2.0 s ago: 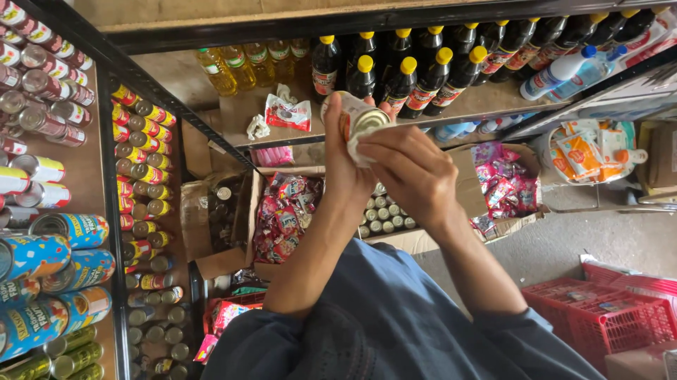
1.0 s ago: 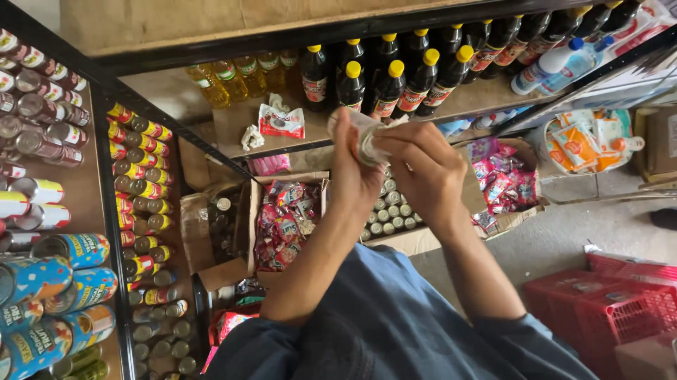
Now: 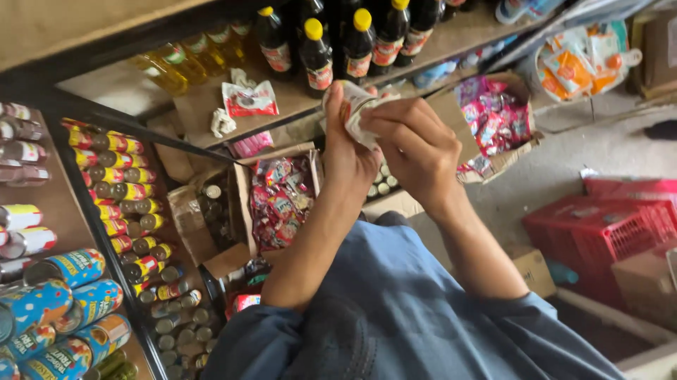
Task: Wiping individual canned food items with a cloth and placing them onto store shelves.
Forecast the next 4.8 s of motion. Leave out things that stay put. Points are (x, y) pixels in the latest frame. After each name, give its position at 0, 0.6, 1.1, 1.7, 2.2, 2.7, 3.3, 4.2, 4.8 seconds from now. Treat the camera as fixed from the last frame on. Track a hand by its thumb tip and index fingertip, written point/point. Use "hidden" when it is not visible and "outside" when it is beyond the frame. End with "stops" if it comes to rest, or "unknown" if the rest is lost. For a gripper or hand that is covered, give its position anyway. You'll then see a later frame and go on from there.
white-labelled tuna can: (352, 106) (476, 109) (565, 130) (506, 131) (394, 154) (383, 161) (391, 149) hidden hidden
white wiping cloth: (361, 122) (509, 122) (600, 124) (511, 145) (400, 167) (389, 174) (402, 143) (325, 41) (280, 38)
left hand: (337, 89)/(359, 90) (466, 102)/(465, 102) (556, 111)/(548, 99) (523, 148)/(510, 113) (401, 160)/(393, 144) (384, 168)/(381, 154) (395, 143)/(394, 131) (301, 75)/(291, 55) (161, 5)/outside
right hand: (374, 119)/(362, 127) (482, 199)/(492, 142) (598, 162)/(595, 123) (502, 153)/(502, 135) (397, 168)/(390, 161) (382, 174)/(380, 170) (397, 143)/(392, 143) (330, 37)/(309, 18) (280, 29)/outside

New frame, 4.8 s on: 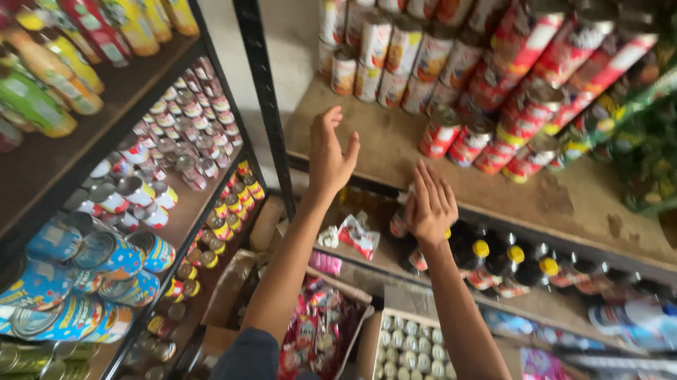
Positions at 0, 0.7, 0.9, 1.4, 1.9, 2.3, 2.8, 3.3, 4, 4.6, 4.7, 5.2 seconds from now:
white wiping cloth: (408, 197) (411, 203) (413, 189) (421, 224) (437, 282) (436, 294) (405, 300) (366, 289) (372, 267) (398, 276) (414, 259) (395, 265)
white-labelled tuna can: (344, 72) (346, 80) (355, 97) (401, 224) (434, 274) (426, 288) (399, 286) (355, 267) (362, 259) (396, 255) (402, 262) (390, 253)
left hand: (354, 133)/(338, 107) (352, 91)/(339, 78) (364, 117)/(343, 93) (403, 238)/(398, 202) (434, 270)/(439, 251) (428, 283)/(432, 268) (403, 268)/(397, 248) (369, 251)/(360, 235) (369, 241)/(365, 225) (398, 246)/(398, 231) (401, 254)/(413, 241) (390, 243)/(395, 226)
right hand: (413, 193)/(415, 169) (426, 196)/(417, 174) (417, 182)/(414, 165) (421, 226)/(417, 196) (427, 298)/(458, 248) (427, 323)/(463, 263) (396, 327)/(425, 270) (361, 322)/(379, 249) (363, 301)/(387, 240) (388, 296)/(417, 245) (408, 279)/(439, 228) (388, 281)/(420, 235)

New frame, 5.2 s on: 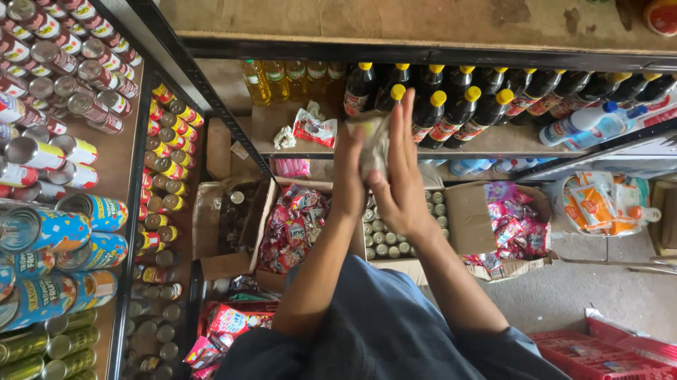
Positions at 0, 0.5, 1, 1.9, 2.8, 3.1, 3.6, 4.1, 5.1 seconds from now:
white wiping cloth: (376, 151) (364, 173) (371, 175) (374, 181) (381, 173) (396, 154) (392, 179) (385, 164) (412, 130)
white-labelled tuna can: (367, 140) (358, 136) (370, 133) (371, 135) (378, 137) (382, 138) (379, 140) (387, 138) (396, 145)
left hand: (363, 126)/(363, 103) (349, 122)/(353, 112) (354, 123)/(363, 111) (356, 123)/(365, 115) (377, 117)/(366, 102) (381, 118)/(378, 94) (368, 127)/(371, 103) (363, 128)/(389, 115) (393, 132)/(404, 118)
right hand: (372, 171)/(395, 106) (361, 201)/(374, 137) (365, 206)/(374, 142) (366, 206)/(374, 144) (376, 199)/(389, 137) (394, 176)/(410, 113) (390, 192)/(404, 133) (380, 196)/(375, 148) (409, 150)/(430, 95)

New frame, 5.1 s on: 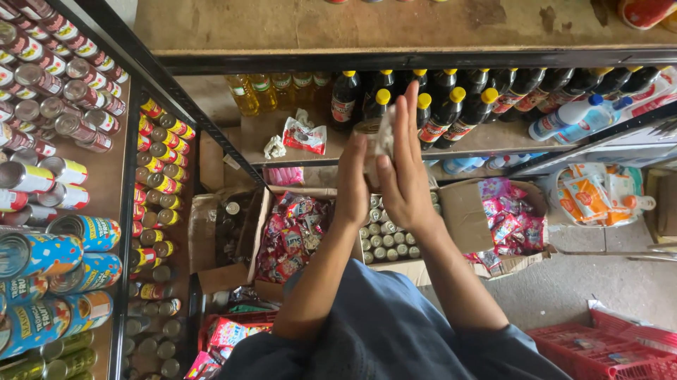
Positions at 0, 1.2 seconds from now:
left hand: (369, 137)/(381, 123) (383, 143)/(373, 126)
right hand: (383, 155)/(399, 100) (399, 139)/(391, 142)

